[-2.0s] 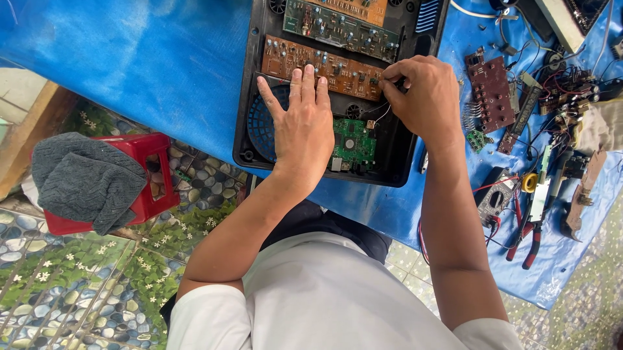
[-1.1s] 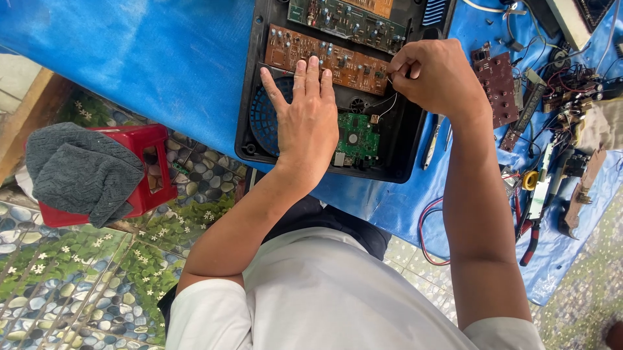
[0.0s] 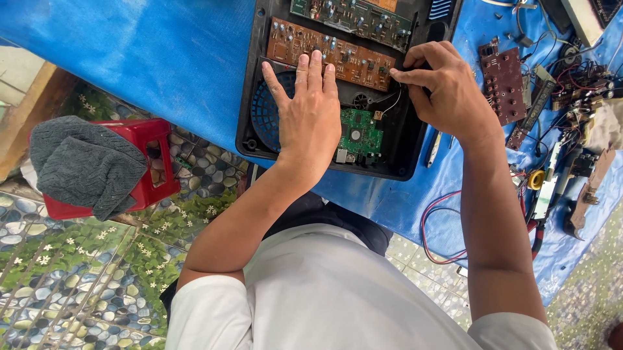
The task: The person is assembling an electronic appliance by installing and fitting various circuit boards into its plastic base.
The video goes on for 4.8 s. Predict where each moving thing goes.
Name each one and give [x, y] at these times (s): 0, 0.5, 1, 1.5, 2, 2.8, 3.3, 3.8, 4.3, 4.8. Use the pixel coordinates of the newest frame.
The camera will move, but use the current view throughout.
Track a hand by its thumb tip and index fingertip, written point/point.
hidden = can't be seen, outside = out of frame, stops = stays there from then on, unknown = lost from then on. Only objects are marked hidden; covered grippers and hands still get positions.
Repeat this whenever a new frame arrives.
left hand: [326, 99]/[329, 64] [326, 100]/[329, 65] [325, 100]/[330, 64] [325, 100]/[330, 64] [326, 100]/[329, 63] [324, 102]/[329, 63] [320, 102]/[332, 65] [334, 126]/[342, 85] [235, 142]/[232, 117] [401, 231]/[385, 238]
right hand: [409, 78]/[389, 73] [409, 85]/[390, 76] [415, 88]/[391, 80] [418, 84]/[396, 74] [412, 85]/[393, 78] [413, 79]/[391, 71] [416, 82]/[395, 74] [460, 116]/[460, 89] [505, 170]/[515, 149] [480, 127]/[505, 109]

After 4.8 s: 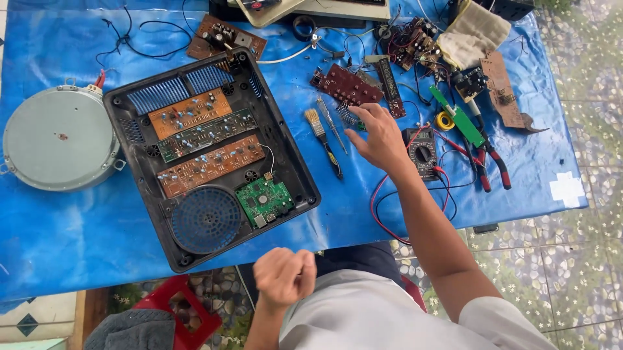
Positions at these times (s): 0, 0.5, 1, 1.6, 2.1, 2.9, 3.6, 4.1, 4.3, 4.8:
metal coil spring: hidden hidden [347, 114] [222, 80] [224, 84] stops
metal coil spring: hidden hidden hidden hidden hidden hidden [329, 97] [154, 149] [131, 154] [155, 209]
metal coil spring: hidden hidden hidden hidden hidden hidden hidden [160, 158] [136, 162] [161, 220]
left hand: [306, 255]/[310, 267] [283, 264]/[283, 286] [273, 261]/[276, 280] [124, 256]/[118, 243] [139, 253]/[153, 232] [128, 272]/[157, 236] [131, 269]/[156, 235] [126, 272]/[149, 240] [125, 274]/[148, 240] [131, 266]/[128, 251]
right hand: [346, 131]/[351, 107] [350, 130]/[350, 113] [355, 121]/[352, 110] [226, 85]/[210, 74] [226, 97]/[208, 73] [337, 114]/[332, 102] [325, 99]/[318, 85] [153, 145]/[139, 145] [129, 152]/[115, 149] [166, 214]/[143, 203]

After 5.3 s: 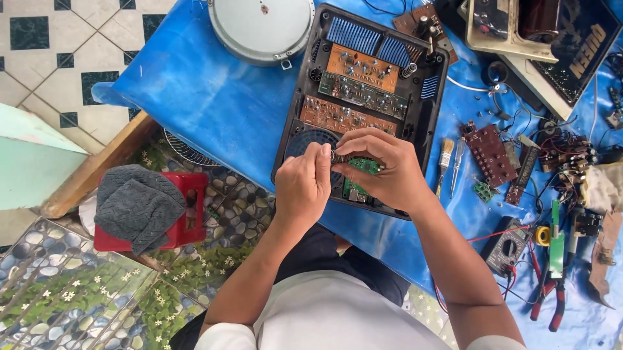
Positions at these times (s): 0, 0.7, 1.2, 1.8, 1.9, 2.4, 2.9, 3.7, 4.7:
metal coil spring: [340, 156] [342, 172] [343, 181] [337, 192] [338, 192] [356, 141] [317, 61] [317, 68] [317, 68]
metal coil spring: [333, 157] [337, 176] [334, 181] [333, 193] [332, 192] [311, 192] [293, 210] [320, 207] [312, 208]
left hand: [326, 149]/[325, 166] [320, 156]/[333, 185] [318, 161]/[328, 202] [327, 168]/[318, 210] [324, 166]/[319, 209] [297, 171]/[296, 213] [273, 190]/[271, 231] [296, 184]/[307, 227] [297, 181]/[306, 225]
right hand: [337, 167]/[339, 151] [348, 173]/[345, 165] [347, 187]/[343, 168] [344, 194]/[338, 201] [337, 199]/[335, 201] [350, 150]/[349, 138] [319, 65]/[311, 53] [326, 201]/[315, 176] [321, 217]/[312, 207]

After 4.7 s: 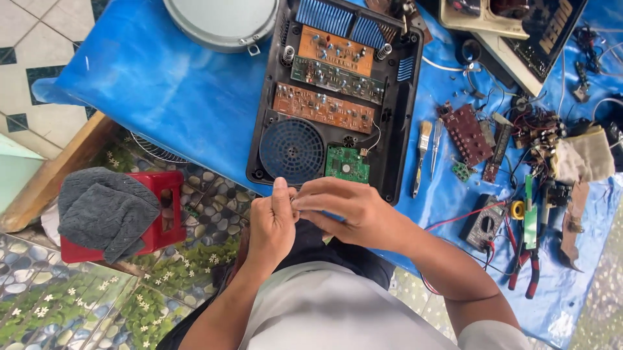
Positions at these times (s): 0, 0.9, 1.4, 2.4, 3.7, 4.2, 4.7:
black plastic appliance base: [336, 94] [336, 94] [336, 94] [338, 96] [327, 100] stops
metal coil spring: [295, 204] [354, 141] stops
maroon circuit board: [467, 134] [467, 134] [467, 134] [467, 134] [517, 130] [557, 172] [561, 180]
left hand: [276, 180]/[289, 224] [236, 203]/[252, 244] [223, 161]/[239, 153] [249, 159]/[261, 146] [246, 169]/[241, 150] stops
right hand: [304, 216]/[294, 206] [371, 147]/[368, 131] [378, 172]/[378, 160] [370, 130]/[377, 120] [504, 152]/[525, 137] [545, 191]/[565, 188] [479, 193]/[487, 179]

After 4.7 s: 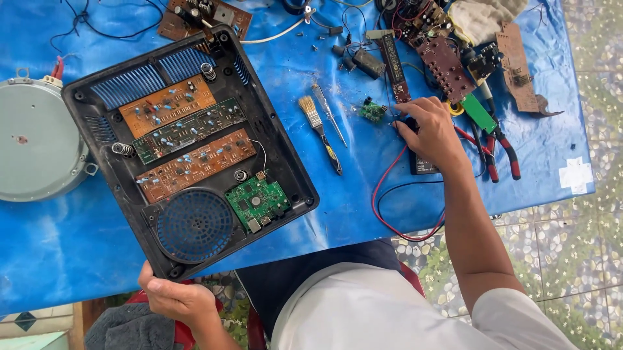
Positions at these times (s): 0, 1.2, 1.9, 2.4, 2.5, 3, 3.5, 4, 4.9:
small black plastic post: hidden hidden hidden hidden hidden hidden [335, 49] [336, 33] [327, 106]
right hand: [396, 124]/[395, 106] [390, 58]/[388, 37] [381, 46]/[382, 36] [341, 70]/[346, 52] [342, 68]/[345, 46] [339, 56]/[338, 37] [341, 52]/[334, 43] [333, 40]/[330, 31] [326, 116]/[318, 102]

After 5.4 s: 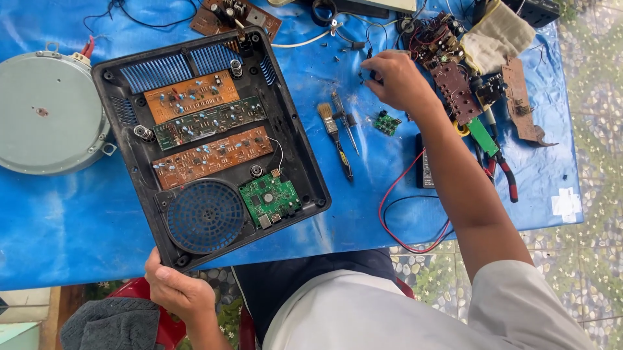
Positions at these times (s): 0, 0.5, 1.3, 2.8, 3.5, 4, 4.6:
small black plastic post: [346, 117] [346, 117] [346, 117] [346, 115] [325, 54] stops
right hand: [367, 84]/[362, 66] [363, 78]/[358, 77] [355, 69]/[355, 69] [342, 121]/[338, 112] [373, 67]/[375, 47] [381, 72]/[381, 59] [422, 58]/[418, 52]

